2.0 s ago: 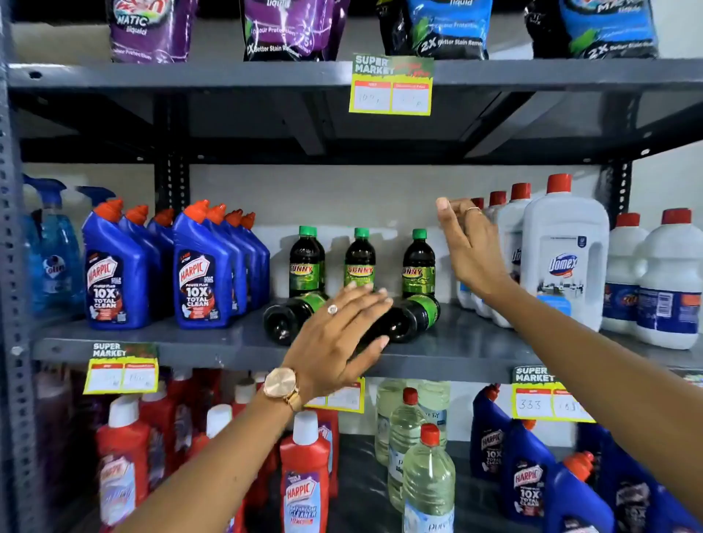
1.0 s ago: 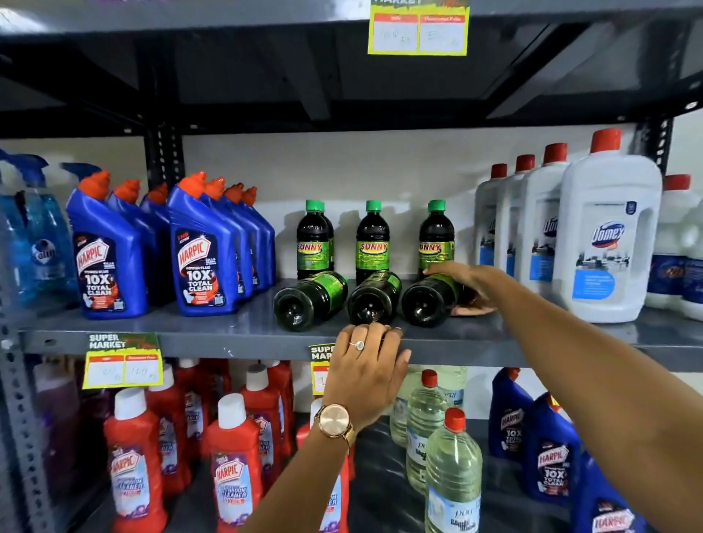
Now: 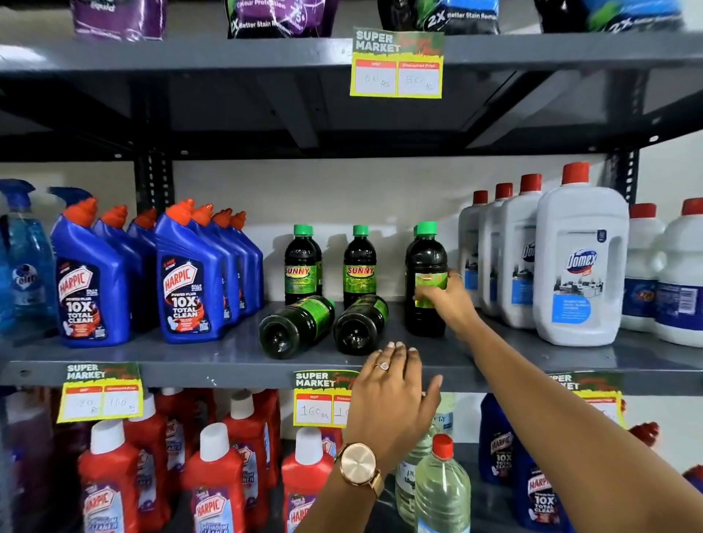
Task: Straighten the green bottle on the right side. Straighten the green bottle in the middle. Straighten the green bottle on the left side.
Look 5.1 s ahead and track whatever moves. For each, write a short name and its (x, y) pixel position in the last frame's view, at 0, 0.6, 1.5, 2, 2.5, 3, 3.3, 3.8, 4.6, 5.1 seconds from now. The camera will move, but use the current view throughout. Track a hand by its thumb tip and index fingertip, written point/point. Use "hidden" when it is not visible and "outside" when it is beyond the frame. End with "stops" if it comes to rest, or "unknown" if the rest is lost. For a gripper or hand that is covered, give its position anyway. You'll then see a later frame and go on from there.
dark Sunny bottle with green cap: (361, 323) (361, 323) (361, 323) (363, 325) (364, 302) (365, 276) stops
left hand: (435, 378)/(410, 362) (425, 371)/(414, 362) (414, 364)/(409, 338) (245, 358)/(240, 361) (240, 350)/(239, 363) (240, 350)/(241, 358) (241, 349)/(242, 360) (242, 350)/(243, 363) (243, 349)/(245, 362) (245, 355)/(243, 353)
right hand: (411, 295)/(431, 281) (410, 309)/(440, 296) (418, 297)/(469, 286) (350, 296)/(387, 318) (365, 286)/(382, 300) (354, 289)/(380, 285) (338, 305)/(375, 295) (348, 303)/(370, 296) (339, 306)/(385, 292) (279, 290)/(319, 325)

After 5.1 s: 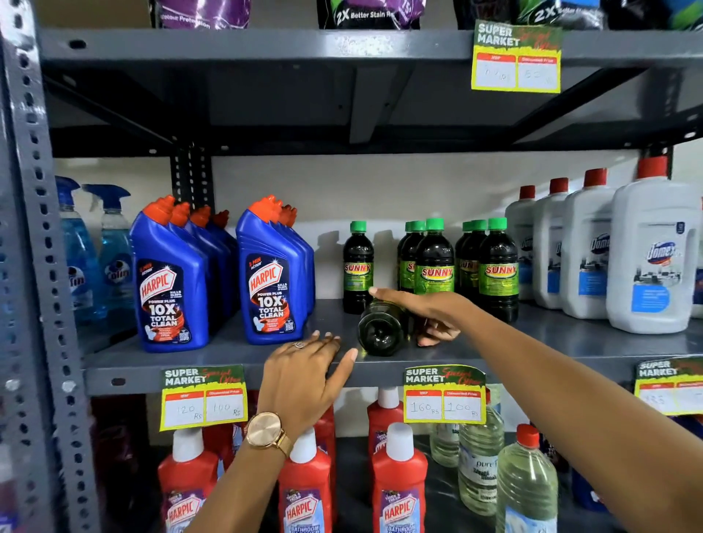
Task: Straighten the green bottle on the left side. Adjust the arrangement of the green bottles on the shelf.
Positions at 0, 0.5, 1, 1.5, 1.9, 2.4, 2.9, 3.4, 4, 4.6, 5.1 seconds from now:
dark Sunny bottle with green cap: (386, 324) (381, 285) (370, 275) (371, 274) (365, 275) (365, 274) (364, 274) (362, 273) (363, 274) (362, 274) (369, 271)
left hand: (352, 353)/(337, 352) (342, 350)/(332, 356) (339, 345)/(332, 355) (340, 346)/(333, 359) (340, 345)/(335, 359) (350, 338)/(332, 348) (388, 324)/(352, 297) (383, 321)/(352, 300) (386, 321)/(350, 302) (387, 322)/(349, 299) (420, 320)/(365, 272)
right hand: (368, 287)/(404, 321) (369, 267)/(393, 293) (344, 282)/(383, 273) (349, 299)/(367, 285) (341, 302)/(379, 278) (352, 292)/(390, 272) (414, 311)/(445, 298) (409, 312)/(437, 299) (410, 311)/(436, 299) (406, 311)/(434, 297) (481, 318)/(501, 316)

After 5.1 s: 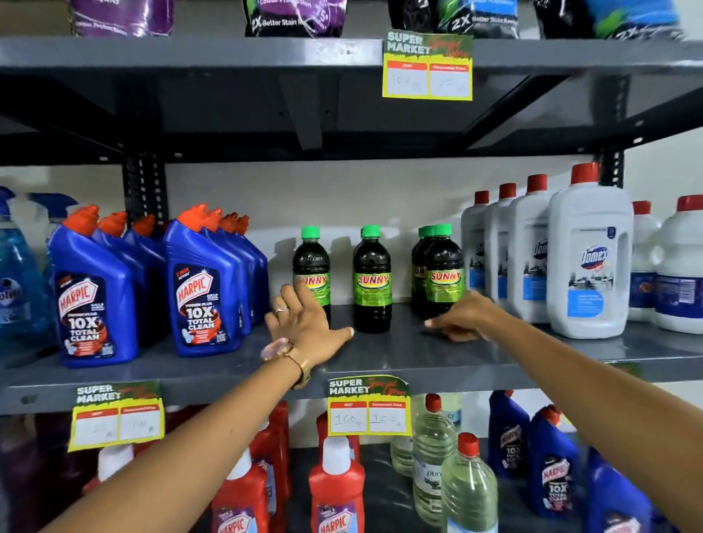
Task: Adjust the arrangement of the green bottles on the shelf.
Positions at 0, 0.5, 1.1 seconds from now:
left hand: (357, 329)/(303, 281) (410, 340)/(390, 338) (410, 341)/(392, 343)
right hand: (424, 325)/(443, 323) (427, 314)/(458, 296) (424, 315)/(456, 296)

